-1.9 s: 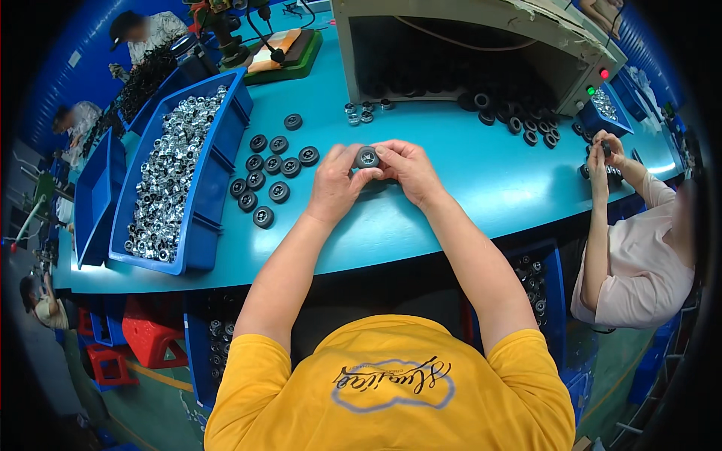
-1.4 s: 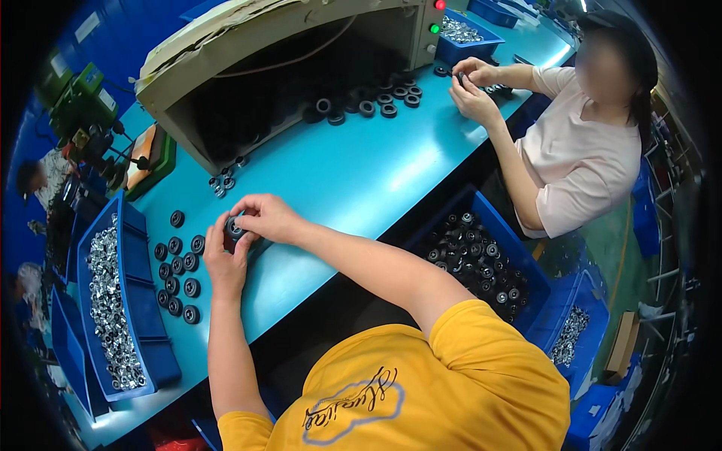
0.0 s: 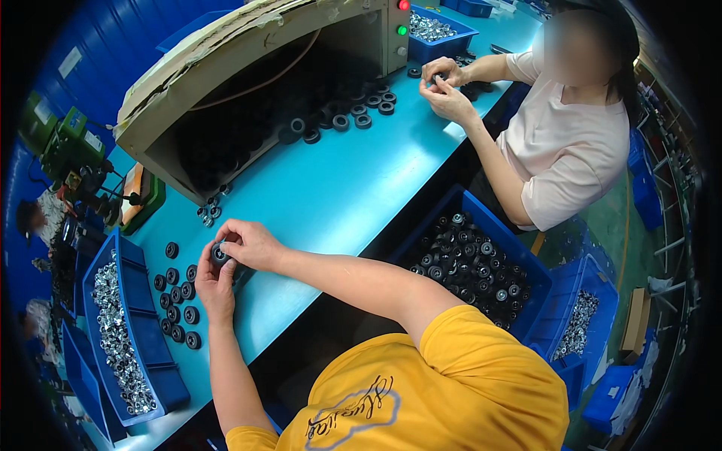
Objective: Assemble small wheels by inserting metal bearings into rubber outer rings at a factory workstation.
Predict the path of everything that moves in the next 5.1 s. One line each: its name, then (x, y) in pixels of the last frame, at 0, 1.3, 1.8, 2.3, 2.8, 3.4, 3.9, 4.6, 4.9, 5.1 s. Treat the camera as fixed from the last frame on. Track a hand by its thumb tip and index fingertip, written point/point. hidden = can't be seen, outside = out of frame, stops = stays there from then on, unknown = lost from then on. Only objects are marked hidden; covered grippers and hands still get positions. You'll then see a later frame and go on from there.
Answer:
black rubber wheel with metal hub: (220, 254) (229, 260) (232, 262) (234, 259) (234, 255) (233, 255) (234, 255) (226, 253) (233, 250) (235, 251)
black rubber wheel with metal hub: hidden hidden hidden hidden hidden hidden (389, 127) (344, 169) (344, 173) (363, 159)
left hand: (231, 262)/(215, 244) (242, 264)/(226, 258) (244, 265)/(225, 257) (244, 262)/(228, 252) (241, 261)/(227, 251) (243, 261)/(227, 251) (245, 261)/(227, 251) (237, 260)/(220, 244) (242, 259)/(226, 241) (244, 260)/(227, 242)
right hand: (225, 247)/(222, 242) (224, 234)/(229, 235) (230, 221)/(232, 221) (406, 64)/(406, 62) (426, 57)/(430, 59) (409, 101)/(413, 99) (390, 136)/(392, 124) (362, 141)/(347, 163) (359, 144)/(348, 168) (371, 138)/(364, 151)

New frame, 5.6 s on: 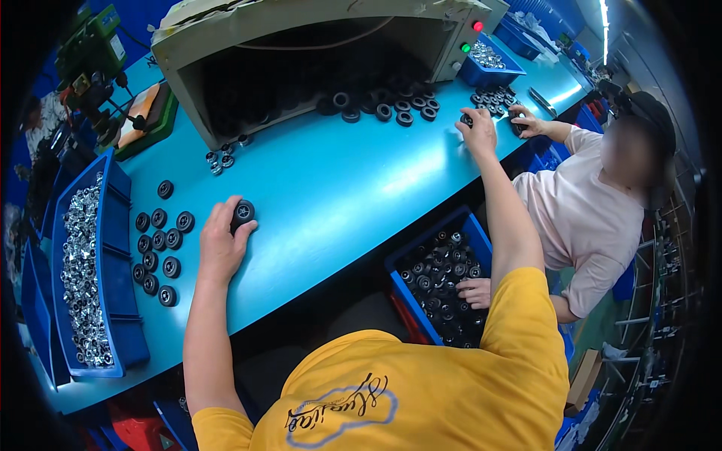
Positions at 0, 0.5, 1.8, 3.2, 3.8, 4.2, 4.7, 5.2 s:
black rubber wheel with metal hub: (243, 212) (241, 212) (242, 215) (160, 315) stops
black rubber ring: hidden hidden hidden hidden (349, 116) (314, 128) (240, 176) (248, 180)
left hand: (249, 225)/(239, 200) (251, 225)/(238, 203) (250, 233)/(230, 214) (169, 315)/(151, 312) (250, 265)/(248, 256) (262, 194)/(258, 185) (238, 183)/(244, 180) (249, 188)/(251, 190)
right hand: (458, 126)/(464, 111) (458, 116)/(467, 104) (236, 195)/(235, 198) (329, 128)/(330, 114) (345, 122)/(349, 111) (317, 139)/(320, 134) (244, 192)/(249, 184) (253, 180)/(255, 187)

